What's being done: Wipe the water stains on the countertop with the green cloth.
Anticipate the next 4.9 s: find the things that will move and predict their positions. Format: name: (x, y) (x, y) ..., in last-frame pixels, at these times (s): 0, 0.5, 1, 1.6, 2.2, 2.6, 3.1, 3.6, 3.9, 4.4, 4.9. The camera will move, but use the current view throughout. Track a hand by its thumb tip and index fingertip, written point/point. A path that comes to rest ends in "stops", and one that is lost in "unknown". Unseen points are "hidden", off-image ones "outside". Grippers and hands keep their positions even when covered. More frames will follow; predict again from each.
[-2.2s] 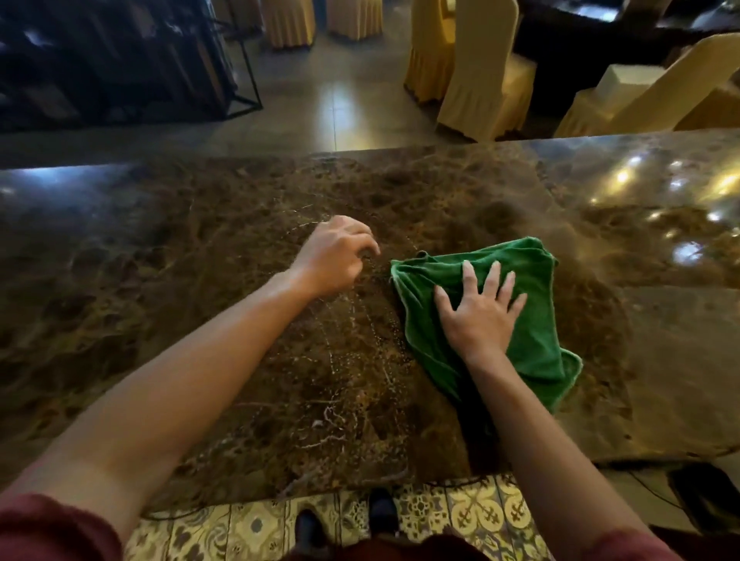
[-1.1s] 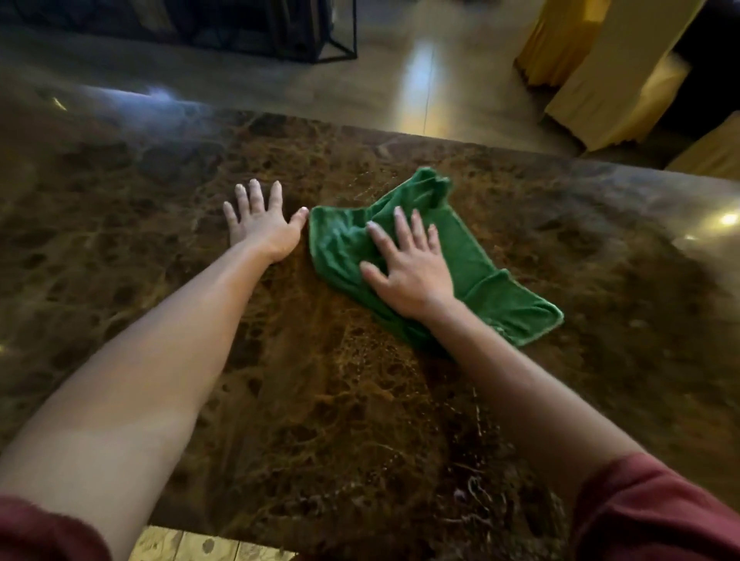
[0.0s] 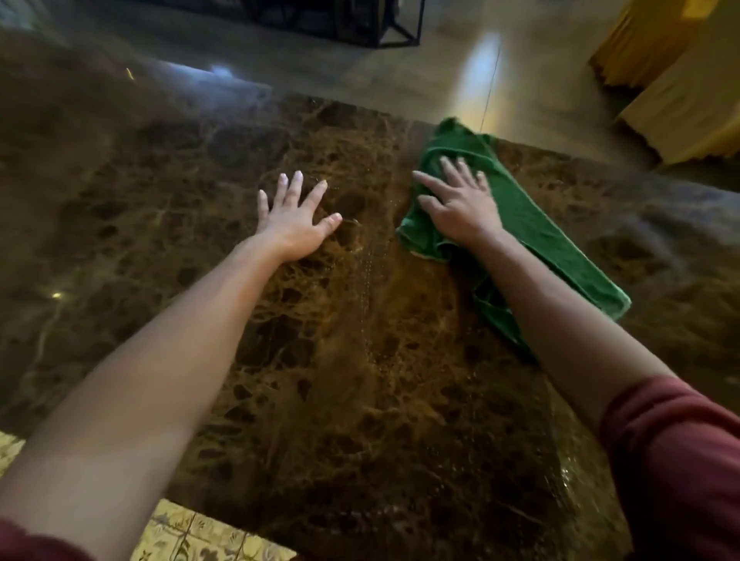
green cloth: (497, 231) (467, 412) (581, 288) (449, 441) (690, 393) (592, 277) (499, 389) (710, 454) (714, 456) (661, 347) (561, 329)
left hand: (335, 213)/(321, 183) (327, 205)/(316, 179) (274, 233)/(257, 204) (299, 230)/(288, 202) (403, 242)/(394, 212) (369, 238)/(367, 210) (368, 238)/(366, 208) (427, 262)/(419, 229) (460, 266)/(452, 233) (434, 259)/(427, 229) (422, 257)/(418, 228)
right hand: (419, 196)/(416, 172) (424, 438)/(412, 390) (556, 264)/(588, 239) (427, 432)/(414, 388) (663, 348)/(715, 330) (570, 252)/(571, 216) (472, 391)/(438, 364) outside outside (671, 318)/(713, 285) (558, 312)/(559, 267)

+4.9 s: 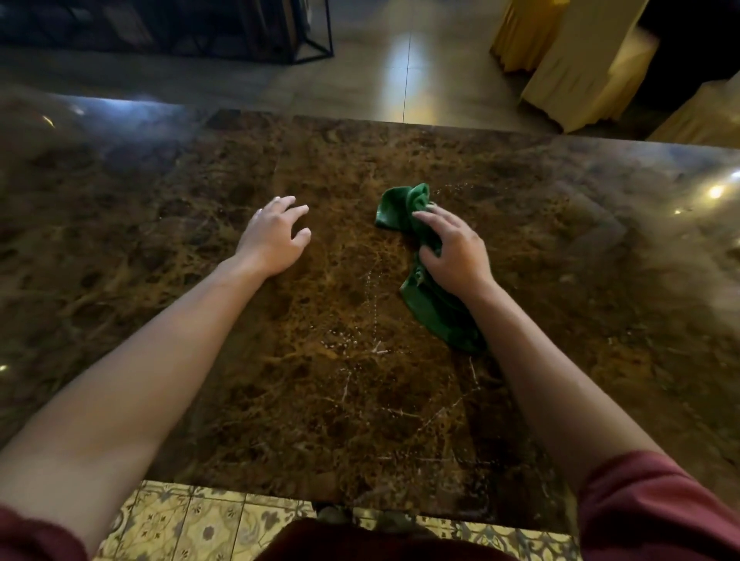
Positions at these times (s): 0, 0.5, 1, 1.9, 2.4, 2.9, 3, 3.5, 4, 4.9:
green cloth: (430, 266) (391, 358) (482, 365) (494, 392) (262, 412) (420, 358) (373, 344) (254, 342) (199, 228) (312, 413)
left hand: (307, 228)/(303, 205) (307, 227)/(302, 203) (307, 259)/(300, 229) (297, 294)/(286, 253) (272, 298)/(279, 260) (167, 315)/(150, 271) (169, 310)/(153, 272) (99, 306)/(79, 279) (95, 301)/(79, 274) (103, 309)/(83, 283)
right hand: (424, 252)/(418, 215) (386, 349)/(362, 322) (494, 334)/(503, 297) (485, 385)/(510, 344) (261, 418)/(252, 382) (398, 325)/(434, 297) (351, 314)/(378, 282) (266, 312)/(271, 271) (193, 205)/(186, 185) (323, 366)/(311, 343)

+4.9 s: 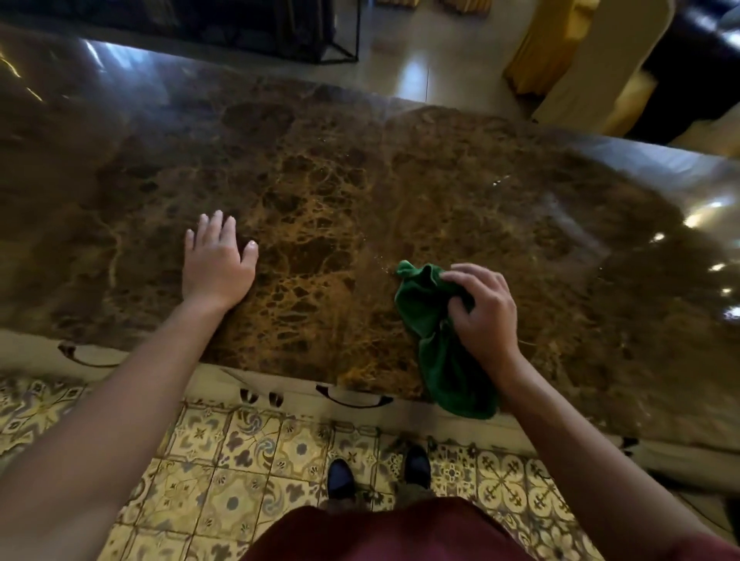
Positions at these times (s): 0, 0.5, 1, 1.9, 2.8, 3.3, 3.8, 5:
green cloth: (445, 338) (383, 243) (397, 329) (382, 310) (483, 205) (502, 166) (559, 178) outside
left hand: (249, 241)/(226, 218) (250, 240)/(225, 216) (249, 240)/(225, 218) (284, 242)/(268, 219) (495, 203)/(475, 181) (500, 185)/(495, 149) (551, 196)/(559, 166) outside
right hand: (457, 298)/(447, 278) (372, 189)/(378, 176) (376, 311)/(366, 290) (358, 282)/(357, 270) (570, 204)/(545, 201) (622, 263)/(615, 242) (610, 293)/(608, 262) outside

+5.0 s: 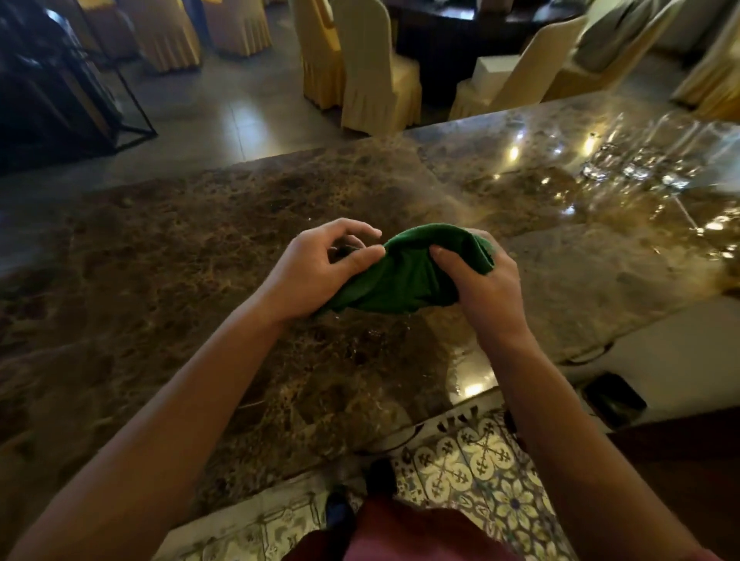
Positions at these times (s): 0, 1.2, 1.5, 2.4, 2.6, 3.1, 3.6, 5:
green cloth: (407, 272) (509, 411) (501, 352) (336, 251) (375, 249) (392, 251) (320, 279) (656, 202)
left hand: (377, 253)/(380, 236) (470, 423)/(473, 402) (458, 355)/(460, 340) (311, 218)/(309, 214) (361, 231)/(366, 223) (369, 263)/(355, 246) (290, 299)/(280, 276) (660, 163)/(627, 146)
right hand: (437, 250)/(446, 237) (511, 376)/(510, 379) (510, 314)/(495, 316) (353, 266)/(367, 245) (387, 266)/(402, 245) (412, 221)/(419, 203) (330, 270)/(310, 256) (682, 178)/(604, 177)

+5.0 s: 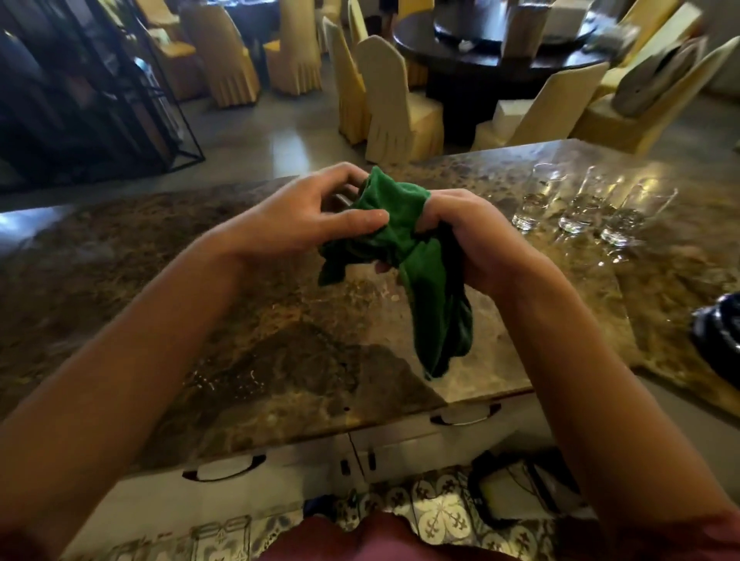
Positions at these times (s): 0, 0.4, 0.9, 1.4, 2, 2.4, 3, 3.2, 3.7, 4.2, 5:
green cloth: (410, 254) (416, 268) (420, 255) (437, 244) (414, 261) (322, 319) (251, 296) (252, 336) (212, 413) (215, 418) (415, 201)
left hand: (381, 216)/(383, 197) (413, 218)/(397, 207) (408, 183)/(391, 175) (392, 193)/(406, 207) (395, 231)/(397, 231) (310, 226)/(342, 251) (167, 333)/(161, 328) (135, 355)/(130, 340) (130, 359)/(128, 342) (205, 337)/(217, 365) (403, 152)/(414, 157)
right hand: (418, 232)/(381, 225) (424, 261)/(418, 227) (436, 261)/(424, 240) (468, 137)/(443, 186) (420, 172)/(401, 190) (336, 276)/(325, 245) (269, 308)/(264, 277) (233, 354)/(235, 320) (213, 447)/(197, 416) (261, 387)/(245, 365) (453, 192)/(417, 199)

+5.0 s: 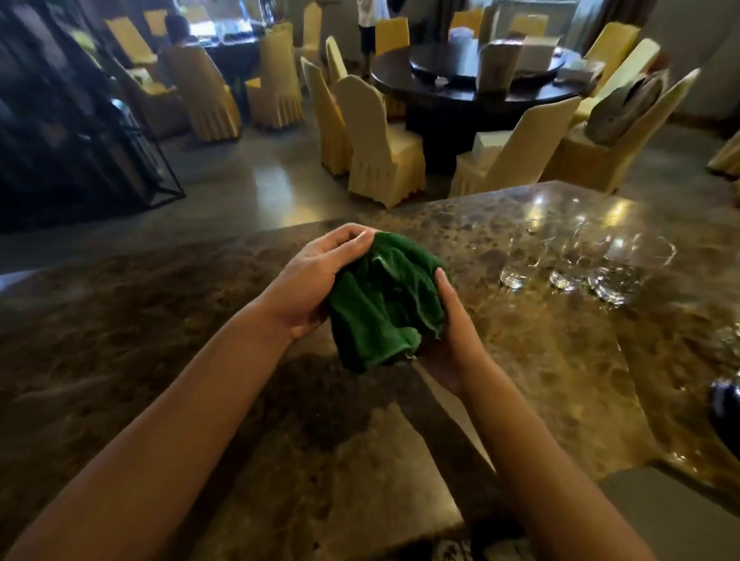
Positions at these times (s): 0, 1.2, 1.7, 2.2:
green cloth: (387, 298) (405, 266) (405, 264) (398, 268)
left hand: (371, 240)/(384, 245) (389, 282)/(377, 249) (361, 275)/(367, 248) (356, 242)/(353, 215)
right hand: (432, 274)/(392, 278) (422, 273)/(423, 248) (438, 277)/(431, 255) (417, 242)/(425, 216)

